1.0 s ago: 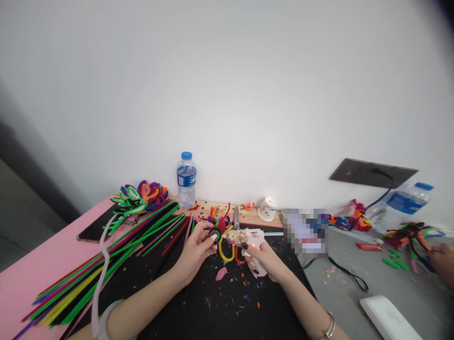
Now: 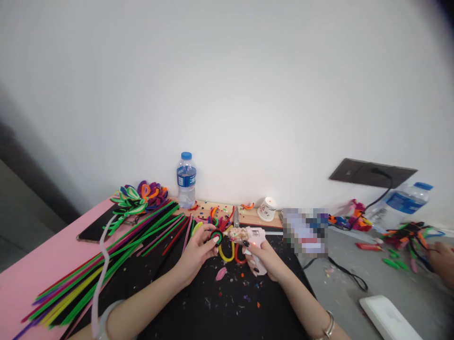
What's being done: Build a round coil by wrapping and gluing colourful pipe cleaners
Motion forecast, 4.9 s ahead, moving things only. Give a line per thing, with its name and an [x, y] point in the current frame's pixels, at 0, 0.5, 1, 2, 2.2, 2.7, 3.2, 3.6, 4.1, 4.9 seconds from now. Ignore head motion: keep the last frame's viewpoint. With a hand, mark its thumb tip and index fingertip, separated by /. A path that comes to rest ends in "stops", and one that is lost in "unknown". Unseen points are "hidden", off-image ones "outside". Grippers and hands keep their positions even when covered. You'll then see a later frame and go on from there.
pale pink hot glue gun: [251, 239] [252, 239] [252, 239] [254, 238] [254, 237] [256, 236] [258, 235] [259, 234] [259, 234] [256, 236]

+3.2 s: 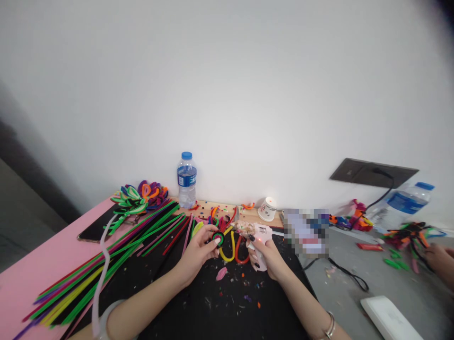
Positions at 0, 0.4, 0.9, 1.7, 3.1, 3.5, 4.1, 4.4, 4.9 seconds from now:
pale pink hot glue gun: [259, 235] [260, 234] [260, 234] [256, 236] [253, 238] [261, 227] [250, 229] [254, 229] [263, 243]
round multicoloured pipe cleaner coil: [218, 238] [218, 238] [217, 238] [217, 238] [217, 238] [216, 234] [216, 236] [224, 247] [226, 251]
left hand: [221, 239]/[218, 232] [221, 239]/[218, 233] [220, 239]/[217, 231] [221, 239]/[217, 231] [220, 239]/[217, 232] [219, 235]/[215, 229] [220, 236]/[216, 230] [228, 247]/[225, 240] [232, 251]/[228, 245]
right hand: [251, 236]/[250, 244] [252, 236]/[251, 242] [252, 236]/[251, 243] [248, 238]/[248, 244] [244, 245]/[249, 249] [255, 235]/[253, 235] [262, 240]/[258, 222] [262, 233]/[258, 221] [258, 235]/[254, 237]

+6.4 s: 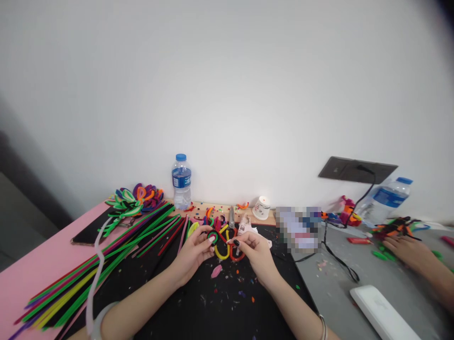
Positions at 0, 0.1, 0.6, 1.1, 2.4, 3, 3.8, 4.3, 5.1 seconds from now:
left hand: [214, 238]/[212, 231] [215, 239]/[211, 231] [216, 240]/[212, 232] [219, 244]/[214, 236] stops
right hand: [235, 241]/[234, 244] [234, 242]/[233, 246] [229, 246]/[229, 249] [226, 249]/[226, 255] [229, 246]/[231, 249] [233, 242]/[234, 248] [230, 245]/[232, 248] stops

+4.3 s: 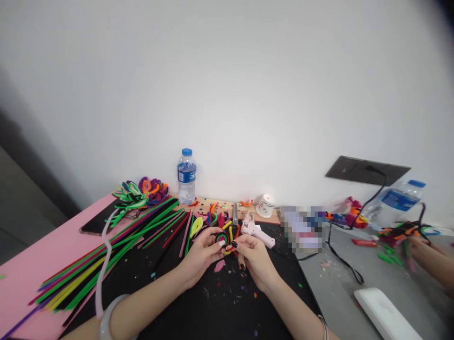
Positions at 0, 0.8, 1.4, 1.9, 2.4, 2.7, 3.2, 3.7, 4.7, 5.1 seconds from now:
right hand: [233, 243]/[234, 246] [234, 241]/[236, 245] [233, 240]/[234, 247] [233, 244]/[234, 249] [235, 241]/[234, 245] [235, 241]/[236, 248] [235, 241]/[237, 249] [232, 245]/[233, 251] [230, 248]/[234, 249] [228, 251]/[232, 250]

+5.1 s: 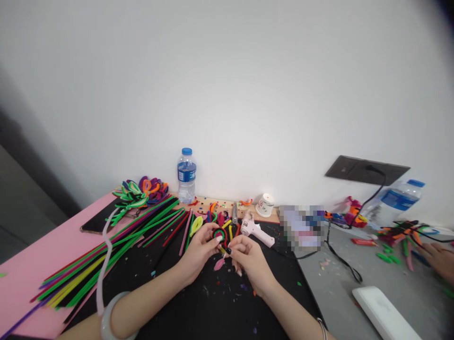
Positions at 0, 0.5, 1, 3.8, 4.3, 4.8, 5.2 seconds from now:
round multicoloured pipe cleaner coil: [219, 236] [221, 238] [222, 238] [227, 248] stops
right hand: [228, 249]/[231, 248] [223, 255]/[229, 252] [222, 256]/[229, 253] [221, 266]/[222, 242] [221, 265]/[222, 245] stops

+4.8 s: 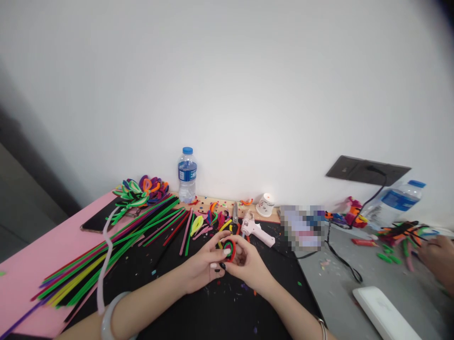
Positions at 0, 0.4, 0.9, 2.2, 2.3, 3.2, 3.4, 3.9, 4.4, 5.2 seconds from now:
round multicoloured pipe cleaner coil: [228, 249] [229, 249] [230, 250] [232, 248] [232, 248] [234, 245] [236, 243] stops
left hand: [229, 251]/[230, 234] [230, 252]/[231, 234] [230, 253]/[231, 235] [229, 248]/[232, 237] [227, 246]/[231, 236] [224, 239]/[227, 237] [223, 238]/[224, 235] [219, 235]/[218, 230] [217, 233]/[216, 228] [216, 233]/[215, 227]
right hand: [223, 265]/[222, 246] [223, 265]/[223, 247] [222, 265]/[224, 248] [223, 263]/[226, 249] [223, 263]/[226, 251] [225, 257]/[228, 248] [227, 255]/[229, 244] [229, 252]/[231, 243] stops

